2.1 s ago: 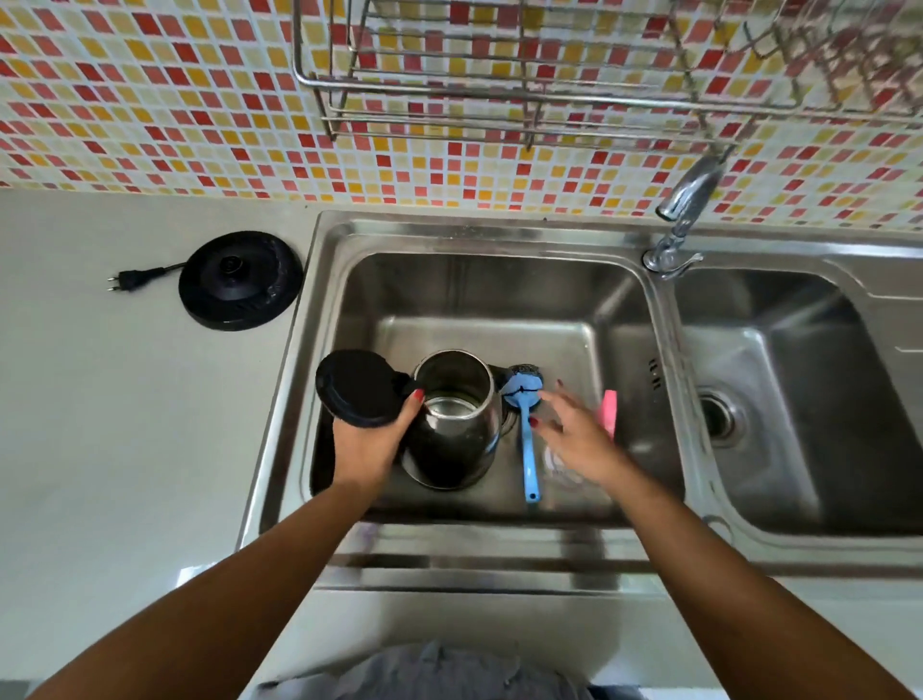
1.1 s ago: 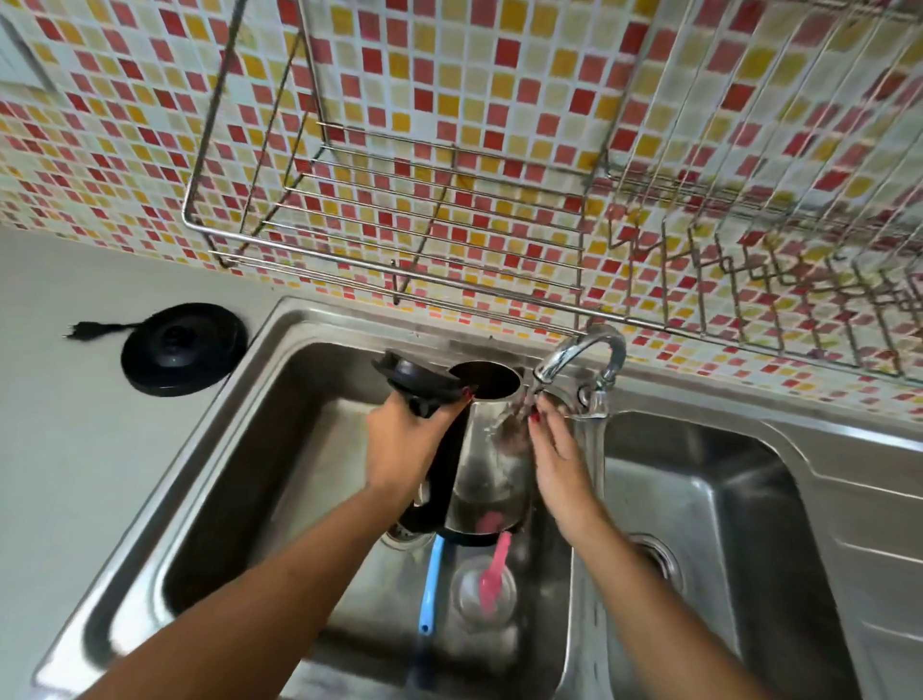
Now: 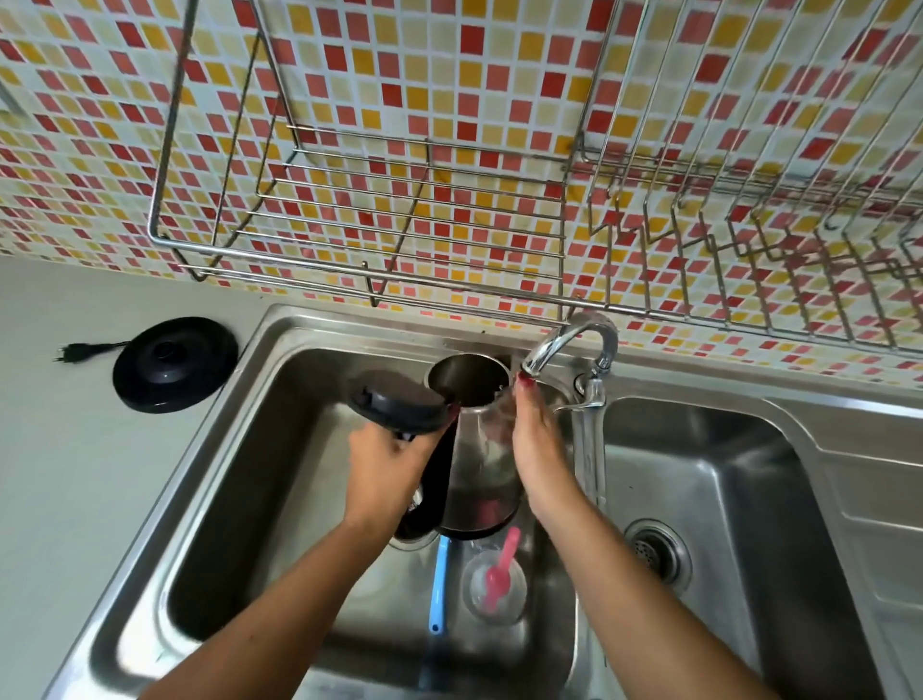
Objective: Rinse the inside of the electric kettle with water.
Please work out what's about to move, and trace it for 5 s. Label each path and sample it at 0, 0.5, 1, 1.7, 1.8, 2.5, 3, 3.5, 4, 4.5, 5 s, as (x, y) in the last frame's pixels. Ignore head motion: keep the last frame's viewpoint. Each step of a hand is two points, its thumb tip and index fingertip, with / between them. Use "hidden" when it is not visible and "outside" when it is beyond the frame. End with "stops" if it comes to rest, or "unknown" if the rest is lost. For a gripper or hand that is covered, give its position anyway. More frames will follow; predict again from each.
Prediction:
steel electric kettle with black lid: (470, 450) (484, 453) (490, 452) (488, 448) (477, 441) (491, 451) (489, 449) (476, 448) (436, 505) (388, 534) (240, 462)
left hand: (453, 411)/(433, 432) (446, 475)/(431, 417) (492, 479)/(501, 478) (459, 486)/(466, 465) (457, 479)/(461, 449) (470, 388)/(462, 391) (462, 390)/(450, 396) (439, 395)/(437, 388) (400, 471)/(402, 453) (349, 492)/(340, 467) (358, 520)/(321, 457)
right hand: (520, 377)/(496, 380) (521, 435)/(524, 413) (520, 473)/(539, 441) (520, 417)/(502, 392) (508, 427)/(490, 392) (527, 429)/(516, 396) (560, 425)/(553, 410) (542, 425)/(534, 414) (502, 506)/(479, 494) (466, 525)/(437, 516) (546, 597)/(598, 549)

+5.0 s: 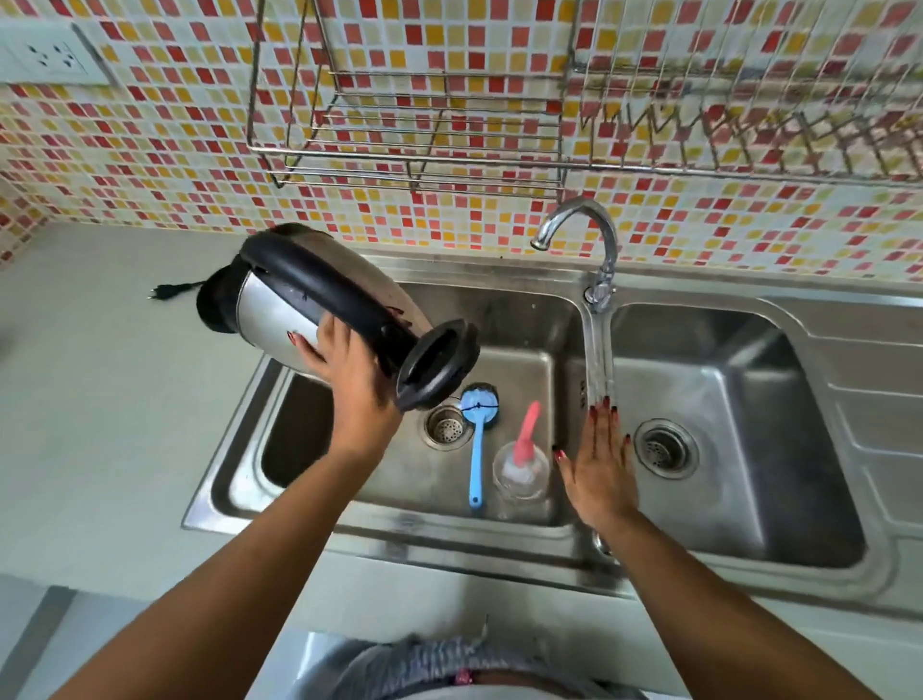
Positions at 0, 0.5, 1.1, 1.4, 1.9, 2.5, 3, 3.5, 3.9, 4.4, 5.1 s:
steel electric kettle with black lid: (325, 306) (313, 282) (308, 298) (410, 364) (488, 320) (512, 328) (511, 330) (509, 332) (511, 331) (445, 336) (433, 385)
left hand: (411, 352)/(380, 308) (402, 370)/(383, 320) (396, 351)/(373, 319) (379, 303)/(366, 316) (464, 273)/(465, 274) (486, 276)/(472, 291) (488, 281)/(474, 294) (487, 281)/(470, 295) (489, 278)/(474, 291) (415, 296)/(413, 291) (406, 340)/(394, 339)
right hand: (563, 445)/(606, 412) (561, 449)/(598, 419) (561, 449)/(597, 416) (582, 362)/(624, 332) (555, 335)/(561, 296) (571, 301)/(550, 303) (569, 307)/(552, 305) (582, 277)/(561, 290) (625, 282)/(613, 287) (497, 315)/(483, 314) (488, 362)/(470, 364)

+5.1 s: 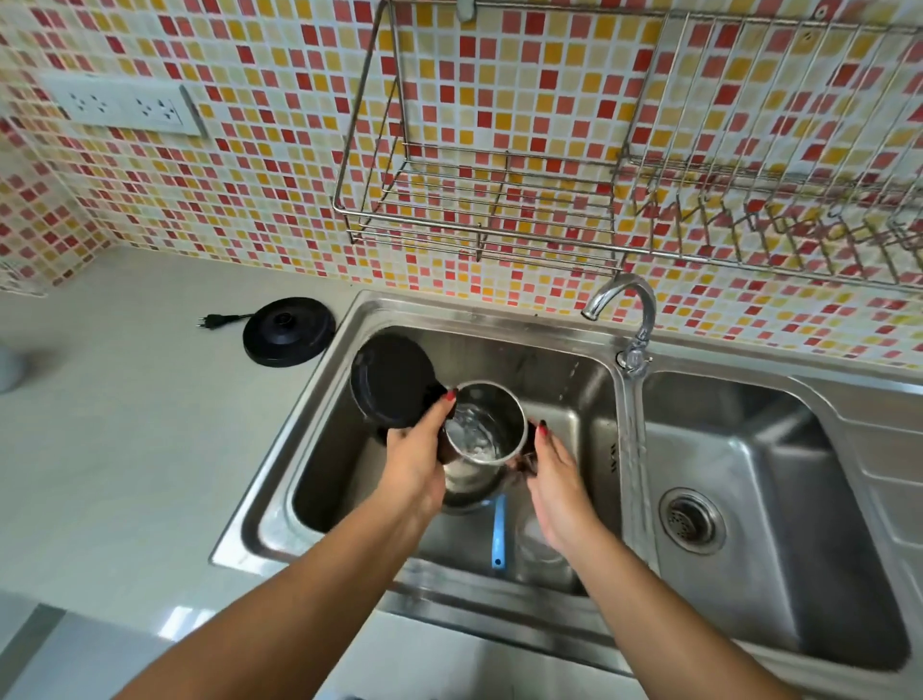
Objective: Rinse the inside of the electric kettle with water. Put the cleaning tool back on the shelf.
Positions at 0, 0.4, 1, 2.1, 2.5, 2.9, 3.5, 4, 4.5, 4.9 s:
steel electric kettle with black lid: (476, 440) (403, 344) (391, 339) (428, 442) (412, 474) (404, 484) (408, 482) stops
blue dish brush: (499, 522) (499, 522) (499, 522) (499, 522) (499, 522) (499, 522) (499, 522) (499, 522) (496, 494) (502, 467)
clear spray bottle with pink trigger: (538, 541) (538, 541) (538, 541) (538, 541) (538, 541) (538, 541) (538, 541) (538, 541) (545, 520) (554, 490)
left hand: (457, 395)/(441, 391) (467, 387)/(451, 342) (460, 436)/(457, 383) (401, 397)/(403, 393) (383, 442)/(387, 447) (377, 451)/(384, 454) (396, 486)/(389, 433) (489, 482)/(494, 451) (491, 537)/(479, 526) (486, 498)/(474, 505)
right hand: (531, 422)/(511, 421) (592, 503)/(628, 472) (597, 523)/(633, 486) (537, 482)/(565, 442) (449, 464)/(444, 457) (451, 474)/(441, 473) (464, 457)/(470, 452) (571, 461)/(578, 428) (538, 521)/(549, 491) (555, 491)/(560, 475)

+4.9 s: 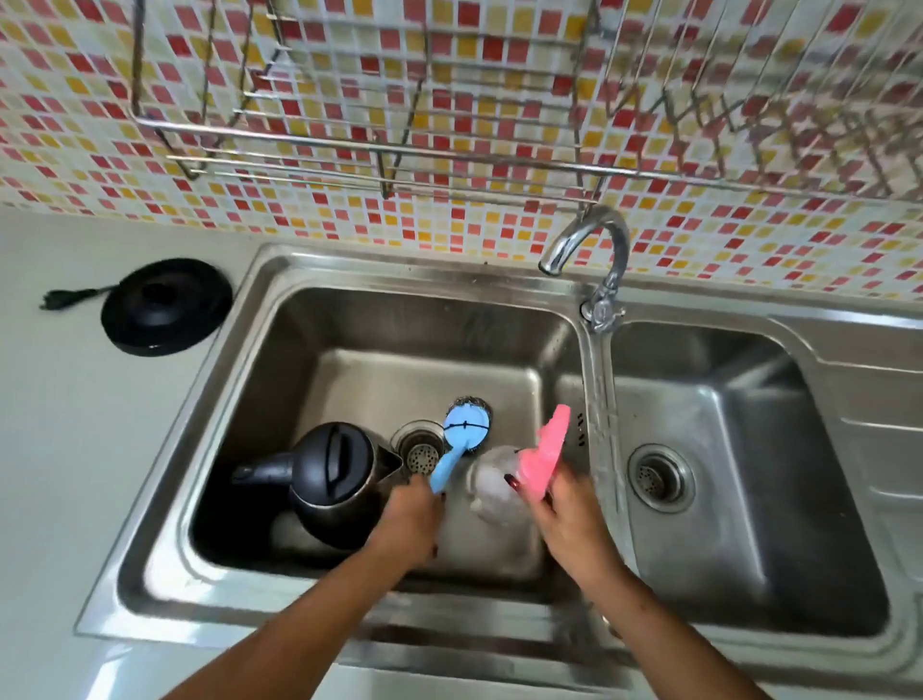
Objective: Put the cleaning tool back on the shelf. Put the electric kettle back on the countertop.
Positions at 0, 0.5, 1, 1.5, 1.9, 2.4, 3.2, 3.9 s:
steel electric kettle with black lid: (340, 483) (340, 483) (340, 483) (340, 483) (332, 483) (265, 435) outside (13, 222)
blue dish brush: (454, 450) (311, 94) (348, 42) (334, 79) stops
clear spray bottle with pink trigger: (515, 473) outside outside stops
left hand: (436, 492)/(423, 499) (237, 219)/(238, 227) (293, 64)/(308, 49) (212, 283)/(192, 201) (286, 491)/(284, 446) (204, 440)/(207, 393) outside outside
right hand: (516, 482)/(522, 459) outside outside (471, 242)/(473, 186) (383, 453)/(383, 456) (305, 394)/(333, 384) outside/(101, 166) (44, 168)/(112, 177)

